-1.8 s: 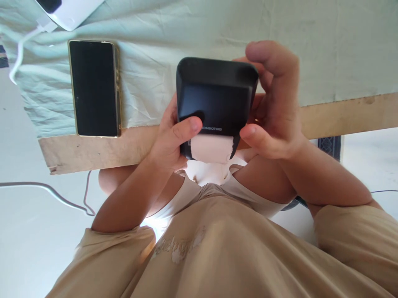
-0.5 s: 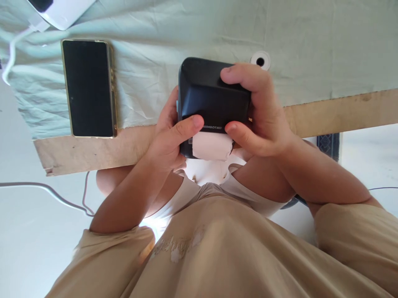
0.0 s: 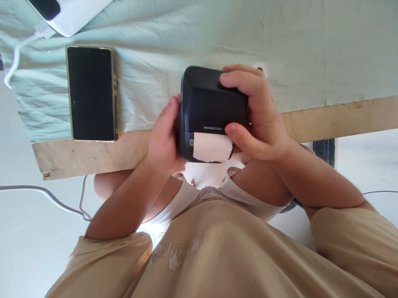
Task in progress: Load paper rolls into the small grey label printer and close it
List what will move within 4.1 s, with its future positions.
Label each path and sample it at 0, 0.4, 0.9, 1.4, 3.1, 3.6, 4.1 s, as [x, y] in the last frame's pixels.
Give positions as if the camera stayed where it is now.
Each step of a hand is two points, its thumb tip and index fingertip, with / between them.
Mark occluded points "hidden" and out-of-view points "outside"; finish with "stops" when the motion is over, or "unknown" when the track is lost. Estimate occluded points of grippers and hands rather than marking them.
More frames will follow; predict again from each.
small grey label printer: [213, 114] [214, 113] [217, 115] [218, 113] [216, 103] [216, 104] hidden
white paper roll with narrow core: [261, 70] [261, 70] [261, 70] [261, 70] [261, 70] [253, 79] [276, 68]
white paper roll with wide black core: [212, 147] [213, 145] [213, 142] [225, 119] [286, 51] stops
left hand: [173, 80]/[201, 93] [171, 87]/[203, 95] [186, 85]/[205, 103] [211, 96]/[214, 103] [191, 96]/[203, 108] [189, 101]/[202, 105] unknown
right hand: [227, 132]/[210, 83] [227, 132]/[214, 81] [224, 143]/[224, 75] unknown

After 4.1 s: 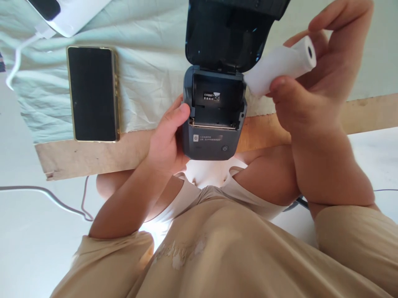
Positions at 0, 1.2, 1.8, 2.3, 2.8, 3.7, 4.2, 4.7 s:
small grey label printer: hidden [219, 104] [217, 104] [215, 101] [218, 107] [211, 109] [217, 115] [219, 117]
white paper roll with narrow core: [280, 66] [235, 94] [221, 112] [213, 116] [219, 121] [213, 139] [213, 150] [217, 151]
right hand: [272, 86]/[292, 47] [229, 101]/[238, 98] [229, 113]/[233, 123] [219, 161]/[224, 147] [280, 72]/[248, 22] [240, 127]/[206, 87] [228, 146]/[213, 74] [227, 145]/[215, 81]

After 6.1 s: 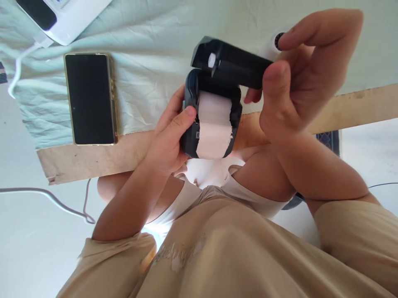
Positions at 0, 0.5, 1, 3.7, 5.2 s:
small grey label printer: [215, 106] [215, 105] [217, 105] [206, 102] [208, 105]
white paper roll with narrow core: [215, 114] [218, 115] [237, 110] hidden [243, 78]
white paper roll with wide black core: [274, 46] [274, 46] hidden [223, 105] [211, 120]
left hand: [201, 95]/[204, 92] [201, 99]/[205, 87] [207, 97]/[204, 93] [184, 82]/[190, 91] [209, 124]/[191, 90]
right hand: [274, 69]/[271, 58] [222, 108]/[212, 99] [234, 122]/[228, 92] [218, 117]/[213, 95] unknown

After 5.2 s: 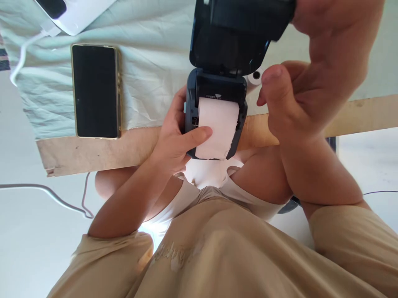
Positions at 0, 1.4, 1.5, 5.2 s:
small grey label printer: [216, 103] [214, 115] [215, 115] [212, 102]
white paper roll with wide black core: [218, 118] [210, 151] [212, 152] [314, 56]

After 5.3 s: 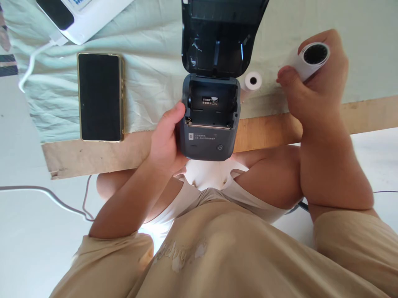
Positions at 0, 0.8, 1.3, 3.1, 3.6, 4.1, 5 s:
small grey label printer: [211, 106] [208, 103] [205, 103] [212, 104] [216, 115] [218, 114] [214, 115]
white paper roll with narrow core: [251, 83] [251, 83] [257, 77] [217, 116] [219, 147] [219, 149] [215, 146]
white paper roll with wide black core: [307, 62] [298, 47] stops
left hand: [172, 86]/[201, 105] [170, 86]/[207, 106] [168, 81]/[200, 100] [216, 121]/[198, 96] unknown
right hand: [273, 77]/[291, 63] [246, 106]/[243, 74] [247, 91]/[255, 52] [197, 154]/[202, 130] [227, 140]/[214, 110] [230, 142]/[221, 75] [241, 137]/[235, 68]

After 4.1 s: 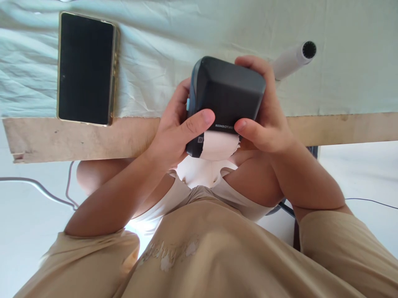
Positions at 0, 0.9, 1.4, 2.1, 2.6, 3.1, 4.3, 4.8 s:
small grey label printer: [224, 106] [219, 107] [216, 106] [225, 101] [227, 103] [212, 89] [216, 93] [215, 93]
white paper roll with narrow core: [220, 145] [215, 141] [212, 140] [227, 111] [229, 119] [295, 63] [258, 73] [258, 73]
white paper roll with wide black core: [295, 60] [295, 60] [295, 60] [295, 60] [295, 60] hidden [296, 60] [336, 38]
right hand: [234, 137]/[230, 65] [246, 133]/[249, 57] [237, 142]/[238, 67] [273, 72]/[276, 84] [231, 123]/[229, 105] [285, 62]/[291, 60] [279, 72]/[289, 38] [344, 38]/[335, 21]

